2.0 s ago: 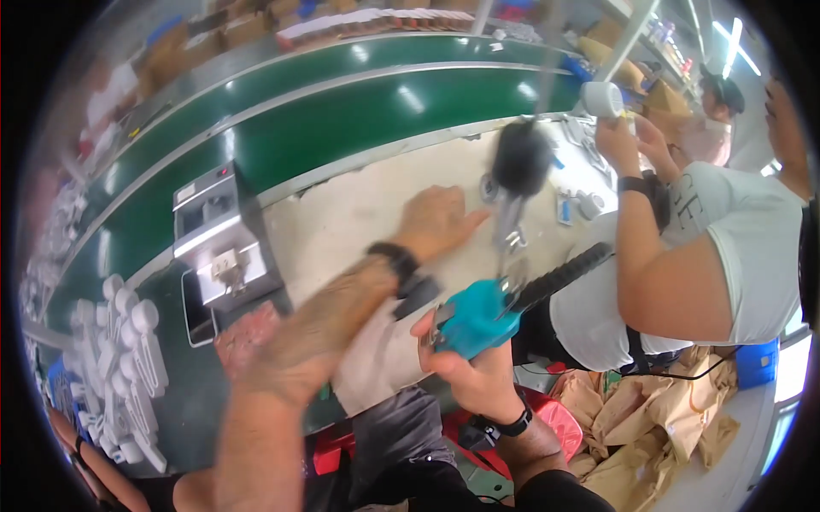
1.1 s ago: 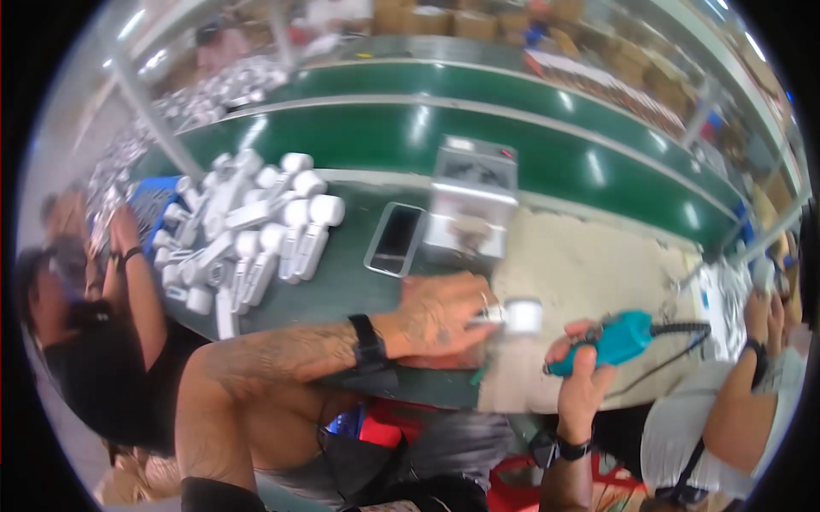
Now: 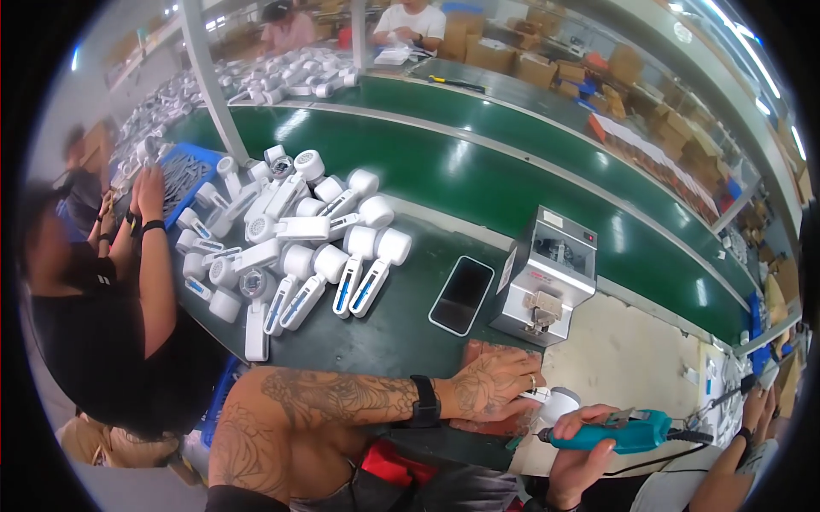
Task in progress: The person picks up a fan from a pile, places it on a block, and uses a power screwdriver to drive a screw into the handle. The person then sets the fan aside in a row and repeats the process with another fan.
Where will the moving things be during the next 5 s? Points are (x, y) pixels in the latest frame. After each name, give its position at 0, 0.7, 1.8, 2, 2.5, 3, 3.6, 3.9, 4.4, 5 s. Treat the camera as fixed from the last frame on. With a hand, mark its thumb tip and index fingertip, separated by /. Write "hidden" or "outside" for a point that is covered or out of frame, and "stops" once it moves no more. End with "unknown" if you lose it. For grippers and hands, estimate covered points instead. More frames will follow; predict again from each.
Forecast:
teal power screwdriver: (612, 435) (627, 389) (641, 384) (644, 321) (603, 283) (623, 355) (613, 345) (615, 285) (634, 364) (615, 377)
white handheld fan: (541, 398) (534, 400) (540, 398) (542, 390) (531, 383) stops
left hand: (534, 406)/(539, 385) (524, 406)/(527, 384) (529, 400)/(533, 377) (529, 400)/(534, 374) (523, 400)/(532, 367) (526, 401)/(532, 366) (526, 398)/(531, 367) stops
right hand: (617, 445)/(591, 410) (636, 398)/(602, 355) (654, 387)/(612, 352) (639, 307)/(608, 299) (584, 276)/(566, 281) (612, 349)/(588, 337) (600, 337)/(578, 338) (598, 271)/(578, 274) (621, 349)/(592, 339) (602, 380)/(578, 368)

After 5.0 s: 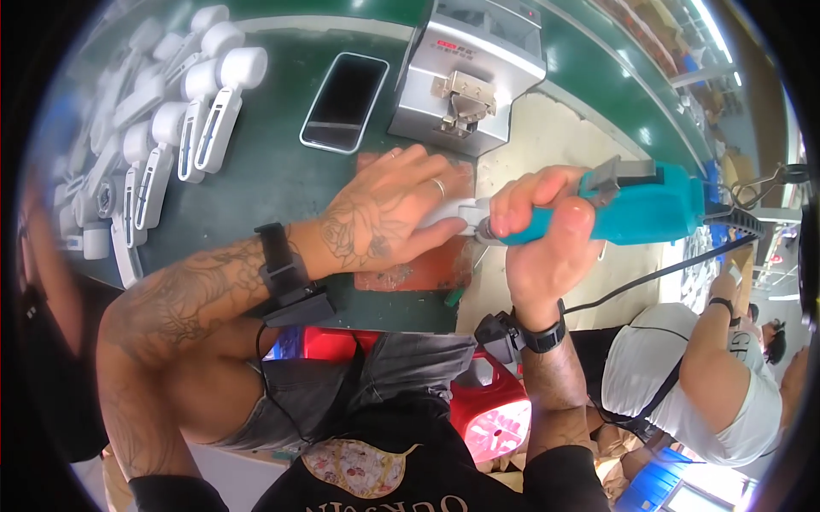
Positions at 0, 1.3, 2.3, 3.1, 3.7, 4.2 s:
teal power screwdriver: (605, 207) (623, 325) (640, 308) (618, 211) (617, 210) (620, 218)
white handheld fan: (605, 215) (605, 215) (495, 209) (469, 221) (466, 227) (464, 221)
right hand: (589, 211)/(537, 187) (605, 353)/(585, 281) (644, 338)/(597, 265) (644, 230)/(560, 155) (646, 229)/(553, 149) (636, 243)/(546, 149)

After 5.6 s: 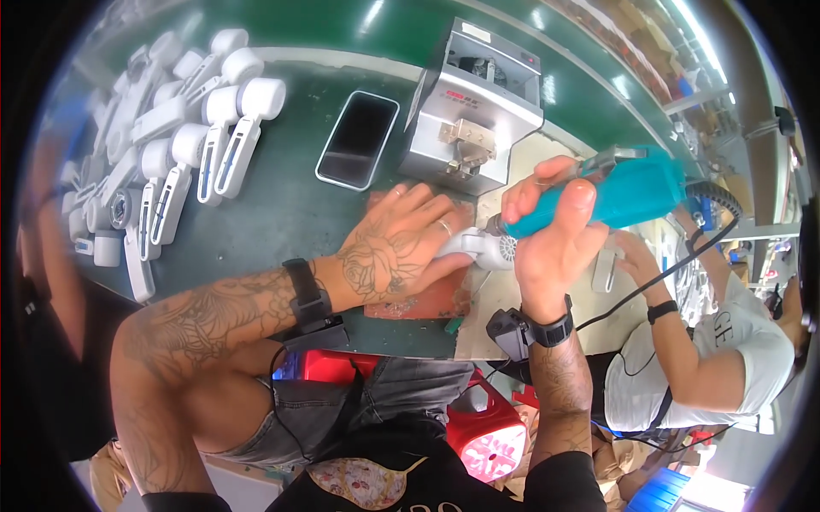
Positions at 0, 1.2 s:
teal power screwdriver: (602, 197) (580, 205)
right hand: (591, 186)/(542, 165) (563, 196)/(532, 201)

